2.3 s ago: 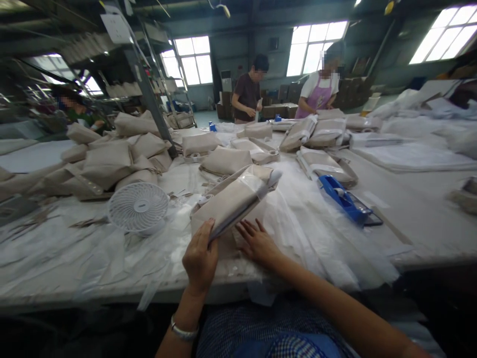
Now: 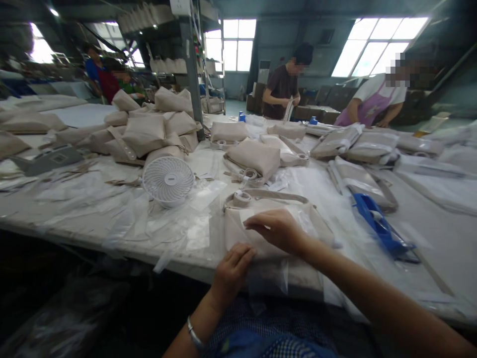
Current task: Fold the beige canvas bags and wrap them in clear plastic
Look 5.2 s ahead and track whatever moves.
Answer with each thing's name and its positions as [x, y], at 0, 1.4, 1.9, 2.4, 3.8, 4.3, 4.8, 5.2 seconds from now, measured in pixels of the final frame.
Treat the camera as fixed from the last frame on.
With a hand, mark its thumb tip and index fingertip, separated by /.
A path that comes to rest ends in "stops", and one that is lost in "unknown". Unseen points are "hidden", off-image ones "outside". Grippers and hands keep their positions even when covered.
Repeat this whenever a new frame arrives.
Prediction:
beige canvas bag with plastic band: [270, 227] [279, 224] stops
clear plastic strip: [252, 227] [248, 238] [250, 241] [249, 233] [249, 235] [249, 235] [249, 234] [248, 227]
left hand: [248, 260]/[256, 252] [241, 253]/[255, 242] [239, 251]/[254, 241] [241, 249]/[253, 242] [243, 254]/[251, 246] [242, 252]/[251, 246] [242, 252]/[251, 245] [241, 251]/[247, 247]
right hand: [249, 224]/[247, 226] [253, 289]/[241, 280] [261, 296]/[251, 292] [261, 258]/[250, 253] [262, 285]/[249, 278] [252, 288]/[246, 288] [257, 282]/[249, 281] [250, 231]/[248, 233]

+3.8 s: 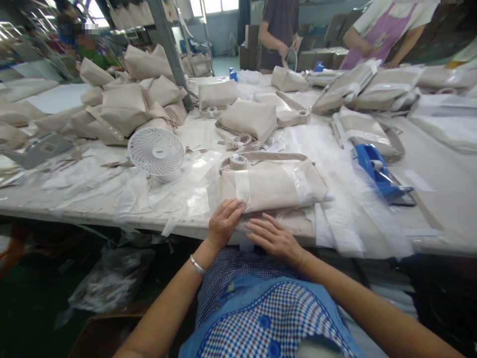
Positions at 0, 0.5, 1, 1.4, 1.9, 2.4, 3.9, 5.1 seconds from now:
beige canvas bag with plastic band: [271, 183] [274, 184] [272, 183] [271, 182] [262, 180] [260, 182] stops
clear plastic strip: [243, 197] [243, 197] [243, 195] [242, 190] stops
right hand: [257, 237]/[245, 232] [248, 240]/[243, 240] [251, 233]/[244, 234] [244, 193]/[242, 195] [274, 191]/[269, 186] unknown

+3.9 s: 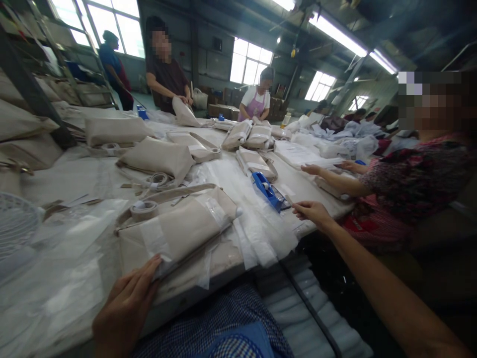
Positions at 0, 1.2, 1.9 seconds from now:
right hand: [289, 204]/[292, 208] [290, 190]/[293, 193] [294, 220]/[295, 221]

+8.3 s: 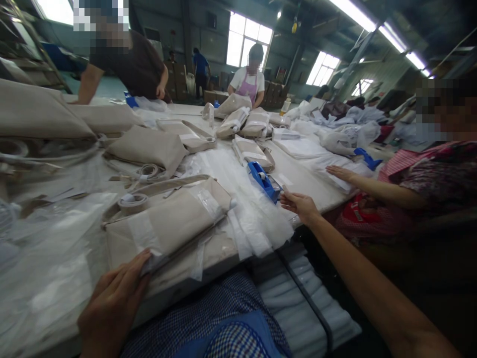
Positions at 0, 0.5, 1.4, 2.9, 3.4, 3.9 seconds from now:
piece of clear tape: [280, 197] [281, 200] [194, 246] [155, 247] [155, 247] [145, 252]
right hand: [282, 191]/[283, 195] [280, 198]/[280, 202] [197, 246]/[196, 246] [40, 293]/[16, 272] unknown

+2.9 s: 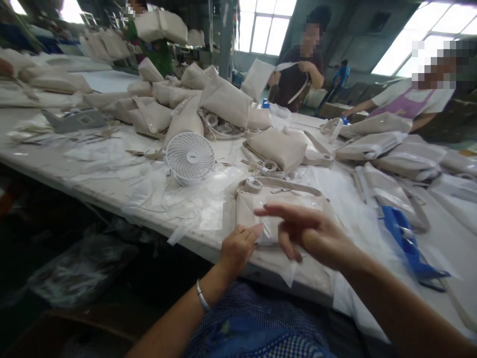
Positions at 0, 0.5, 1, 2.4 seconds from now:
beige canvas bag with plastic band: [283, 209] [292, 217] [294, 217] [304, 219]
left hand: [253, 240]/[262, 227] [251, 241]/[262, 226] [257, 248]/[267, 234] [234, 238]/[233, 235]

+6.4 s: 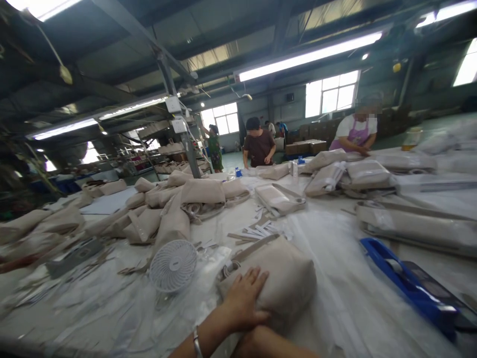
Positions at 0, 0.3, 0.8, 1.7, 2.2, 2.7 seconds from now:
beige canvas bag: [270, 278] [259, 283] [261, 278] [260, 278] [257, 280] [256, 271]
left hand: [269, 321]/[266, 272] [253, 323]/[259, 276] [246, 312]/[262, 285] [239, 329]/[254, 304] [252, 318]/[266, 291] [242, 320]/[261, 287]
right hand: [241, 356]/[234, 352] [292, 302]/[274, 264] [288, 294]/[269, 278] [276, 304]/[258, 298] [288, 300]/[269, 292] [303, 280]/[285, 271]

